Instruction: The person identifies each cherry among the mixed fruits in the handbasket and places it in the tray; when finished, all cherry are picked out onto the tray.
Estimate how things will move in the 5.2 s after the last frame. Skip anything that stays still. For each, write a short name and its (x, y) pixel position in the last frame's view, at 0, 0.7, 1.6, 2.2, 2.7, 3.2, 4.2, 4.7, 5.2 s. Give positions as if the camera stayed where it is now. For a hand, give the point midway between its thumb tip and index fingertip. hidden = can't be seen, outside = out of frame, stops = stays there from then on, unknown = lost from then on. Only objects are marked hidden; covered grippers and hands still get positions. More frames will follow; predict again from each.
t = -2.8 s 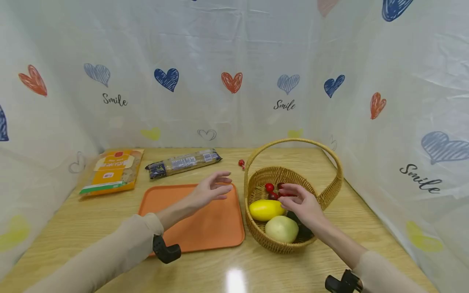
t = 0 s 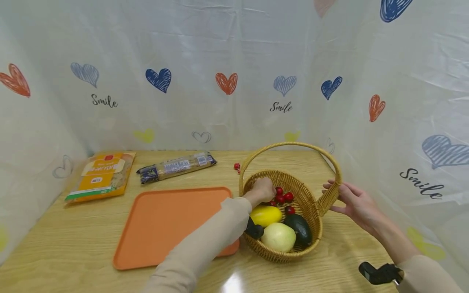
red cherry: hidden hidden (225, 193) (220, 186) (214, 192) (212, 196) (210, 201) stops
left hand: (273, 198) (280, 193) (226, 193) (219, 185) (218, 193) (215, 199) (241, 205) (268, 195) (291, 193)

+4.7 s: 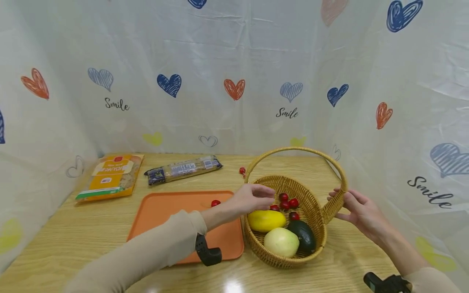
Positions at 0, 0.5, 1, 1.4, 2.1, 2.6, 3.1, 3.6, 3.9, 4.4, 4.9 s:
dark red cherry: (275, 208) (275, 208) (275, 208) hidden hidden hidden hidden (287, 208) (282, 212) (252, 210) (220, 197)
left hand: (274, 199) (296, 197) (289, 192) (284, 198) (285, 209) (287, 208) (296, 203) (293, 213) (285, 216) (253, 212) (221, 195)

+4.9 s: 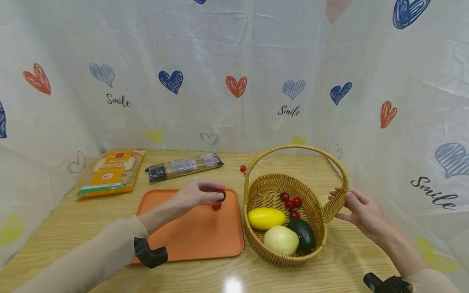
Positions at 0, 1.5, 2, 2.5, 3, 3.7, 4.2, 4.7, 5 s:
dark red cherry: (221, 195) (186, 195) (187, 196) (192, 195) stops
left hand: (221, 193) (186, 195) (188, 196) (188, 192) (195, 191) (234, 205) (255, 208) (284, 205) (292, 196)

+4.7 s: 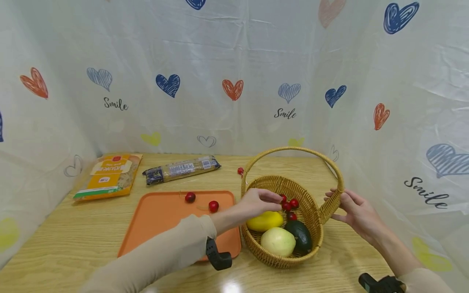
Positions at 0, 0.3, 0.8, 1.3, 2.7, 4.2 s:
red cherry: (287, 206) (287, 206) (287, 206) (287, 206) hidden (273, 221)
left hand: (280, 206) (289, 197) (288, 186) (292, 193) (293, 205) (274, 222)

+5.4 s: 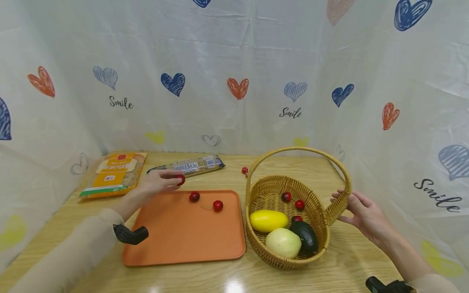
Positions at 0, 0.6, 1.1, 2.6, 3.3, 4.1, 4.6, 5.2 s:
red cherry: (180, 179) (160, 188) (162, 191) (166, 200) stops
left hand: (178, 178) (157, 187) (159, 191) (186, 188) (233, 203) (292, 204) (300, 194) (301, 202)

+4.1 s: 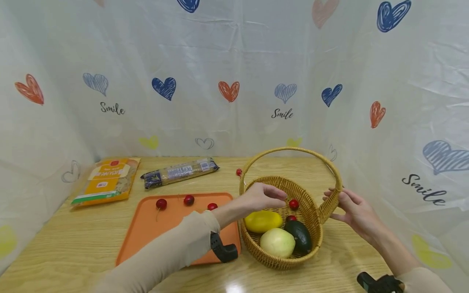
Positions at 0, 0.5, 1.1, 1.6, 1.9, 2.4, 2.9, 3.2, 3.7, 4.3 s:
red cherry: (292, 219) (292, 219) (292, 219) hidden hidden hidden (293, 201) (287, 195) (277, 202) (244, 201)
left hand: (285, 204) (293, 193) (295, 201) (305, 216) (302, 220) (298, 218) (300, 199) (292, 194) (282, 200) (246, 196)

